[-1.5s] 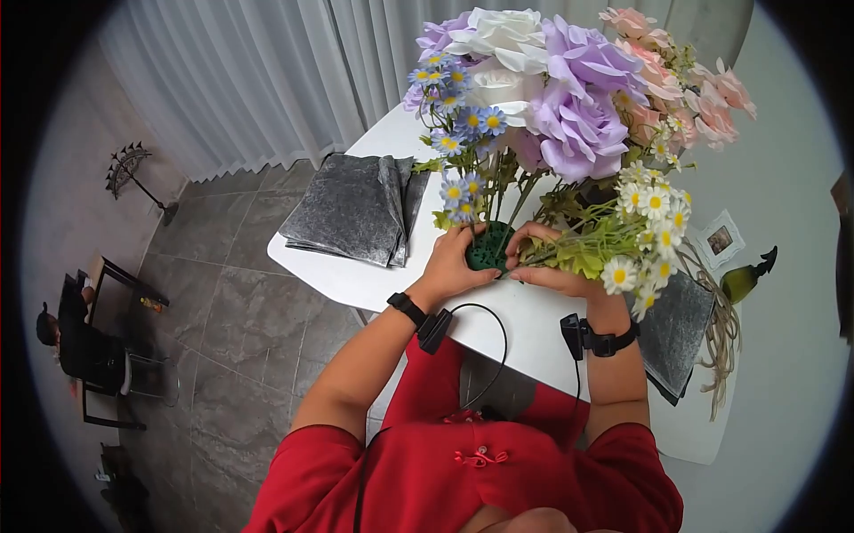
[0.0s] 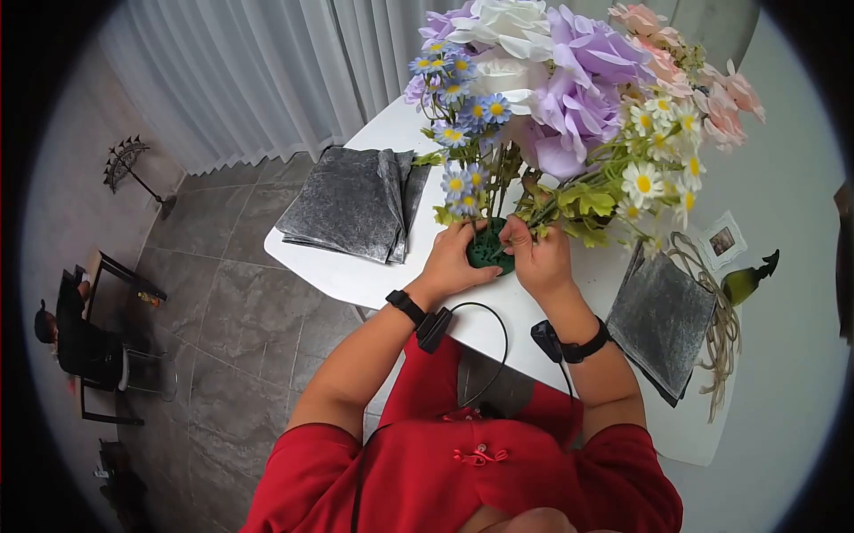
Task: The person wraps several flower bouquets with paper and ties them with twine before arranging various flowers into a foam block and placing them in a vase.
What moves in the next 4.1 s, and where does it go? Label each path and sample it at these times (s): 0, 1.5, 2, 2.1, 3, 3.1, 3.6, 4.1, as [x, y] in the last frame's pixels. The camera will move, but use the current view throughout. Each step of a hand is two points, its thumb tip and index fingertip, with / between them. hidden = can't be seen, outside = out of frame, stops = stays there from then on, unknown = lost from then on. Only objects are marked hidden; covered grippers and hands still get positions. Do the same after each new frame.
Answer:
green holder with flower arrangement: [488, 248] [497, 255] [496, 251] [496, 255] [490, 269] [495, 255] stops
white daisy sprig: [640, 173] [430, 109] stops
pink rose stem: [721, 104] [717, 89] hidden [825, 268] [564, 136] [628, 141] [633, 137] [652, 147]
left hand: [495, 272]/[483, 223] [490, 261]/[484, 227] [492, 262]/[482, 228] [489, 263]/[482, 230] [486, 251]/[490, 234] [485, 252]/[489, 230] [489, 256]/[487, 228] [493, 267]/[490, 225]
right hand: [509, 221]/[510, 219] [676, 130]/[679, 130] [797, 271]/[785, 236] [761, 264]/[740, 236] [553, 232]/[561, 210] [559, 226]/[572, 199] [550, 218]/[569, 185] [553, 219]/[585, 183]

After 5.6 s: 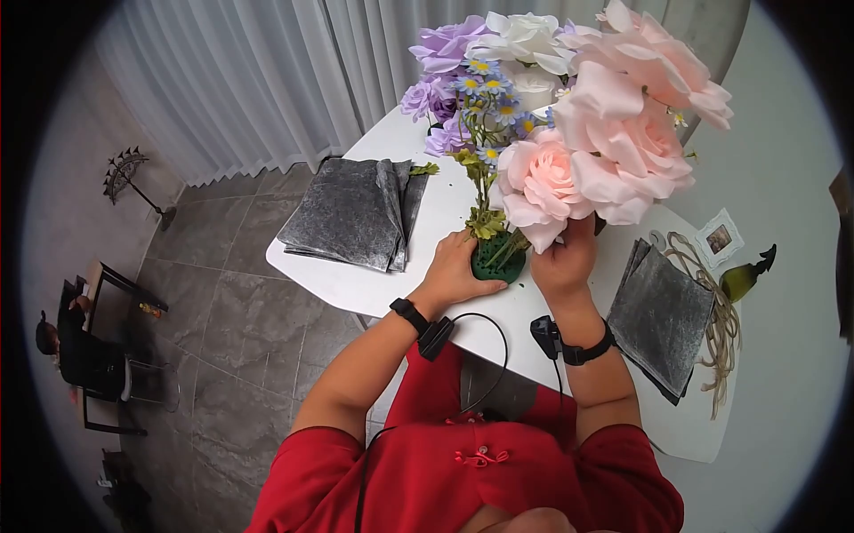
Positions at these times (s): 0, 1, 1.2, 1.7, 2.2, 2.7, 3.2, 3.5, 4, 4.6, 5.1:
green holder with flower arrangement: [498, 259] [499, 265] [501, 267] [482, 255] [500, 276] [492, 273] [486, 275] [488, 261] stops
pink rose stem: [617, 140] [556, 142] [568, 152] [459, 9] stops
pink rose stem: hidden hidden hidden [634, 62] [634, 62] [634, 62] [634, 62] [634, 62] [634, 62] [665, 87] [675, 91]
left hand: [499, 286]/[488, 238] [496, 264]/[482, 244] [494, 265]/[481, 248] [455, 241]/[436, 217] [507, 271]/[476, 230] [481, 259]/[474, 234] [489, 269]/[473, 233] [495, 273]/[473, 236] stops
right hand: [544, 218]/[547, 192] [526, 225]/[530, 211] [556, 238]/[556, 222] [610, 225]/[611, 218] [517, 238]/[517, 208] [512, 261]/[514, 245] [479, 256]/[489, 237] [557, 228]/[550, 220] [619, 122]/[668, 113] [673, 127]/[672, 116] [683, 145]/[688, 142]

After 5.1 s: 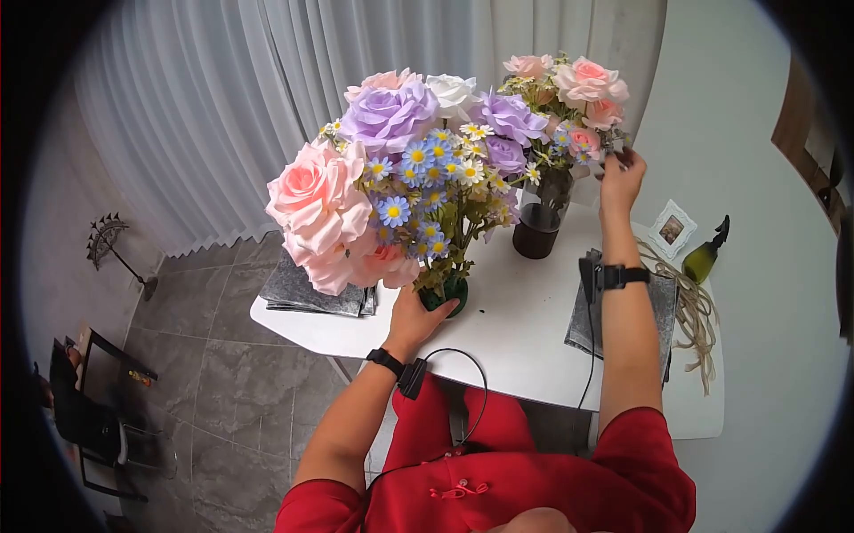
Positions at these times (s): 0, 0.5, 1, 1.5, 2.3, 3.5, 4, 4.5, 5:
pink rose stem: [590, 104] [573, 106] [618, 45] [620, 123] [513, 152] [474, 161] [527, 172] stops
blue daisy sprig: [594, 99] [594, 99] [594, 99] [594, 99] [594, 99] [594, 99] [594, 99] [598, 132] [600, 84]
right hand: [605, 151]/[611, 147] [580, 139]/[589, 141] [639, 53]/[630, 55] [686, 135]/[612, 124] [507, 196]/[502, 192] [477, 203]/[480, 186] [537, 200]/[538, 175] [575, 163]/[584, 169] [596, 111]/[599, 113]

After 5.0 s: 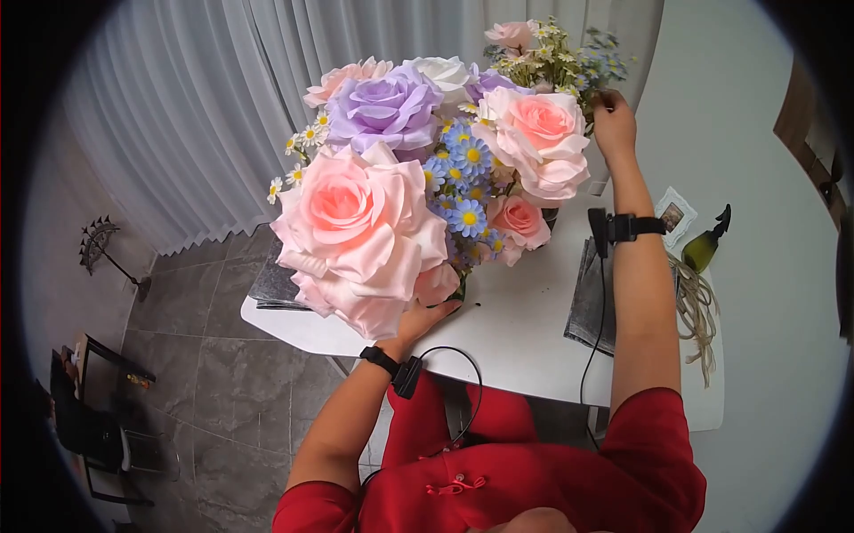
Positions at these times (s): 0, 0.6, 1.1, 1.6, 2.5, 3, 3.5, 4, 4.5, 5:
blue daisy sprig: [599, 67] [640, 80] [709, 219] [557, 208] [537, 188] [537, 172] [532, 174] [509, 194] [513, 201] [539, 201]
right hand: [596, 95]/[599, 97] [622, 92]/[616, 93] [739, 202]/[719, 191] [501, 256]/[501, 238] [473, 243]/[471, 237] [481, 242]/[476, 235] [474, 241]/[476, 233] [469, 248]/[472, 234] [471, 254]/[471, 236] [474, 270]/[471, 257]

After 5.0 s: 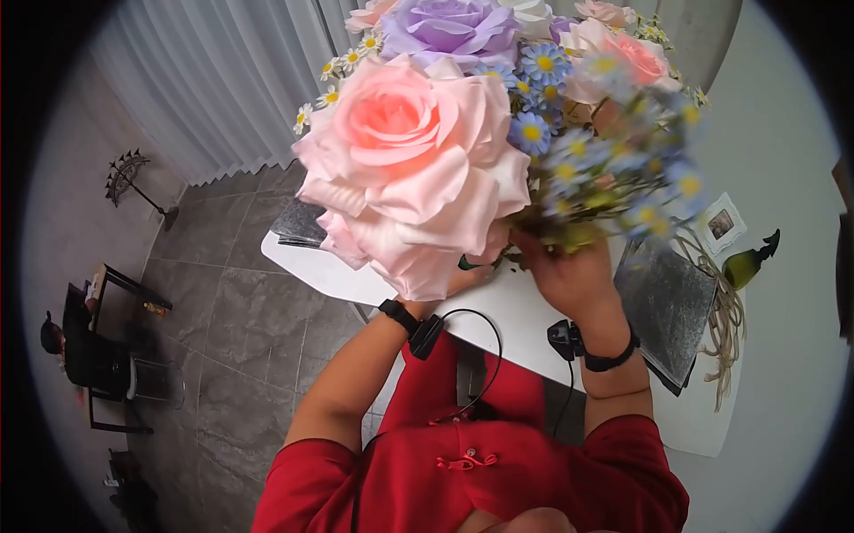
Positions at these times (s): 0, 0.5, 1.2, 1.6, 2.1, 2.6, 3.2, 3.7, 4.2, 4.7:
green holder with flower arrangement: [478, 263] [481, 251] [470, 255] [462, 244] [465, 232] stops
blue daisy sprig: [617, 173] [747, 198] [735, 156] [753, 175] [619, 140] [574, 142] [549, 135] [572, 129] [542, 140] [540, 164]
left hand: [490, 273]/[481, 243] [487, 270]/[468, 226] [467, 249]/[461, 217] [462, 262]/[447, 235] [466, 248]/[451, 227] [467, 250]/[451, 226] [467, 249]/[450, 225] [469, 248]/[451, 225] [468, 249]/[449, 226] [464, 240]/[451, 228]
right hand: [521, 236]/[520, 221] [719, 193]/[703, 179] [718, 180]/[689, 153] [717, 184]/[702, 152] [531, 210]/[536, 189] [487, 206]/[493, 193] [486, 197]/[492, 185] [491, 193]/[495, 182] [483, 200]/[484, 188] [482, 202]/[491, 189]

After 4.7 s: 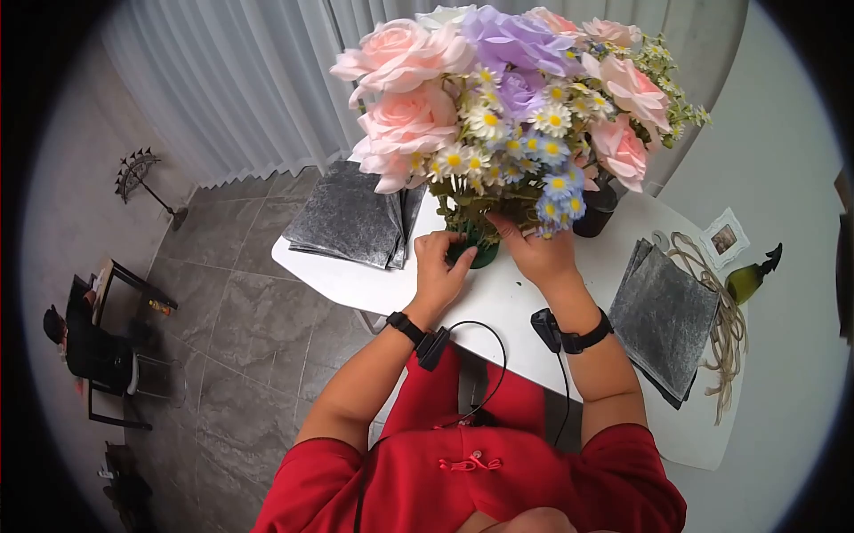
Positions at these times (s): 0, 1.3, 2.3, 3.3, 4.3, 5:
white daisy sprig: [470, 149] [470, 149] [470, 149] [470, 149] [470, 149] [589, 292]
pink rose stem: [402, 104] [402, 104] [402, 104] [402, 104] [402, 104] [367, 141]
blue daisy sprig: [547, 180] [507, 175] [496, 168] [560, 176] stops
left hand: [472, 253]/[460, 241] [463, 255]/[464, 243] [471, 263]/[471, 237] [479, 276]/[476, 232] [468, 250]/[445, 230] [458, 239]/[453, 235]
right hand: [491, 217]/[500, 204] [486, 223]/[487, 198] [478, 225]/[483, 203] [501, 237]/[503, 212] [495, 235]/[495, 212] [502, 244]/[503, 227]

